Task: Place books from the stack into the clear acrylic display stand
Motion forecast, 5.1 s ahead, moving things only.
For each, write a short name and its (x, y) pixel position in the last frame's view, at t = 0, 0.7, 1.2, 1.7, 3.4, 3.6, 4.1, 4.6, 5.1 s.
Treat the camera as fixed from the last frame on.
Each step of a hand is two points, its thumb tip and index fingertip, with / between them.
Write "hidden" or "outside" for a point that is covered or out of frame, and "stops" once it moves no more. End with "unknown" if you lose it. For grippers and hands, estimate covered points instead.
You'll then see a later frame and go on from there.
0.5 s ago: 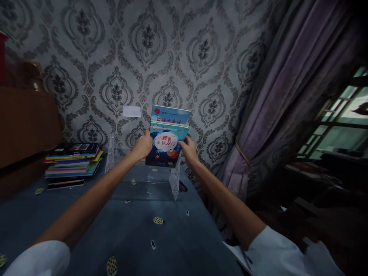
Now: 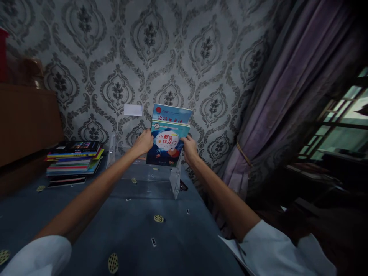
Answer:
left hand: (152, 136)/(152, 134) (130, 167)/(136, 158) (99, 181)/(107, 178) (150, 152)/(145, 142) (104, 149)/(107, 141) (90, 145)/(87, 141) (93, 157)/(89, 150) (86, 155)/(87, 155) (96, 159)/(90, 148)
right hand: (181, 137)/(178, 137) (175, 172)/(173, 163) (160, 201)/(156, 199) (185, 151)/(184, 149) (182, 162)/(181, 161) (173, 194)/(171, 190) (169, 206)/(165, 205) (167, 206)/(163, 207) (168, 210)/(165, 207)

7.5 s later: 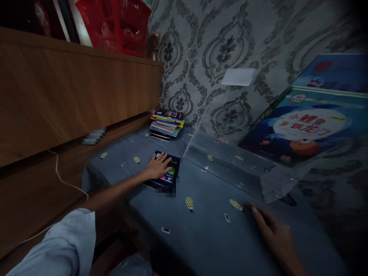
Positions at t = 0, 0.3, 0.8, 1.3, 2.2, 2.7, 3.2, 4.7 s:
dark navy military sports book: (163, 171) (168, 177) (184, 192) (214, 206) (219, 208) (221, 208) (221, 208) (229, 209)
left hand: (171, 167)/(171, 159) (175, 174)/(177, 164) (195, 186)/(196, 176) (230, 203)/(228, 190) (218, 190)/(221, 181) (220, 190)/(222, 182) (227, 198)/(228, 186) (240, 249)/(261, 250)
right hand: (251, 206)/(245, 206) (248, 204)/(241, 204) (253, 211)/(244, 204) (251, 210)/(240, 202) (222, 194)/(218, 181) (237, 201)/(237, 191) (250, 200)/(243, 189) (247, 200)/(243, 190)

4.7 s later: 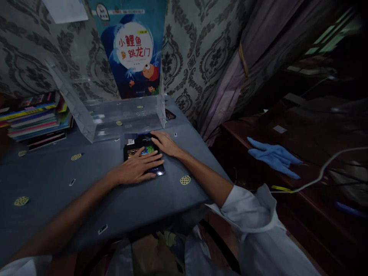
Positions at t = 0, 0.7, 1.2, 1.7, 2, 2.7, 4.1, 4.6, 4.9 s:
left hand: (157, 176)/(166, 163) (152, 171)/(160, 161) (125, 149)/(129, 141) (121, 178)/(130, 162) (120, 197)/(129, 180) (140, 186)/(148, 172) (164, 181)/(171, 168) (134, 194)/(143, 179) (137, 172)/(139, 160)

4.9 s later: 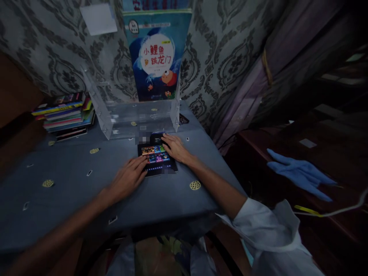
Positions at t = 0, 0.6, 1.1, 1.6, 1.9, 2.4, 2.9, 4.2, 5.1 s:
left hand: (147, 171)/(150, 160) (146, 152)/(146, 142) (146, 151)/(144, 141) (151, 158)/(153, 148) (157, 181)/(163, 168) (155, 177)/(162, 167) (145, 158)/(147, 150) (140, 143)/(142, 138) (135, 155)/(142, 148)
right hand: (164, 145)/(160, 139) (137, 144)/(137, 139) (162, 146)/(160, 138) (163, 149)/(161, 141) (164, 150)/(161, 141) (161, 156)/(161, 146) (161, 162)/(159, 150) (150, 144)/(147, 137) (163, 141)/(160, 135)

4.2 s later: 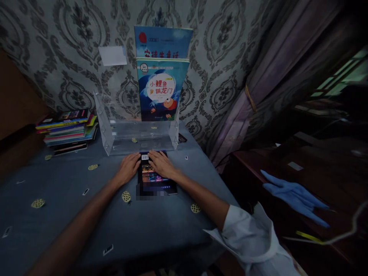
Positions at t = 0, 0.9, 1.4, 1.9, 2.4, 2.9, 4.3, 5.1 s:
dark navy military sports book: (157, 173) (155, 172) (155, 171) (155, 173) (155, 174) (155, 172) (155, 173) (156, 183)
left hand: (139, 160)/(142, 155) (135, 173)/(142, 166) (129, 207)/(141, 196) (145, 209)/(155, 198) (175, 207)/(180, 196) (172, 193)/(176, 187) (170, 173)/(173, 165) (176, 223)/(182, 193)
right hand: (150, 161)/(147, 155) (163, 159)/(159, 153) (163, 159)/(160, 153) (162, 159)/(158, 153) (163, 159)/(159, 153) (166, 155)/(160, 150) (169, 148)/(165, 144) (163, 162)/(158, 157)

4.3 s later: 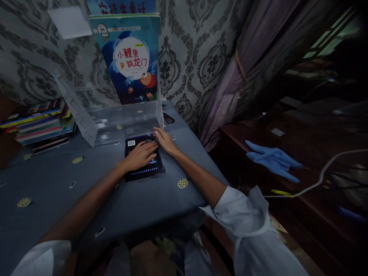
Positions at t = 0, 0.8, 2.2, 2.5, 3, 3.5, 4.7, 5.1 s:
dark navy military sports book: (143, 157) (144, 167) (139, 201) (142, 184) (143, 153) (145, 148) (143, 154) (144, 161)
left hand: (156, 155)/(160, 147) (163, 199)/(168, 172) (141, 221)/(143, 211) (118, 189)/(123, 168) (118, 153)/(115, 139) (122, 149)/(121, 139) (126, 155)/(126, 148) (127, 158)/(129, 151)
right hand: (154, 131)/(151, 127) (150, 145)/(146, 142) (163, 186)/(151, 178) (159, 180)/(152, 178) (158, 168)/(157, 174) (160, 163)/(163, 170) (159, 162)/(157, 156) (156, 162)/(156, 154)

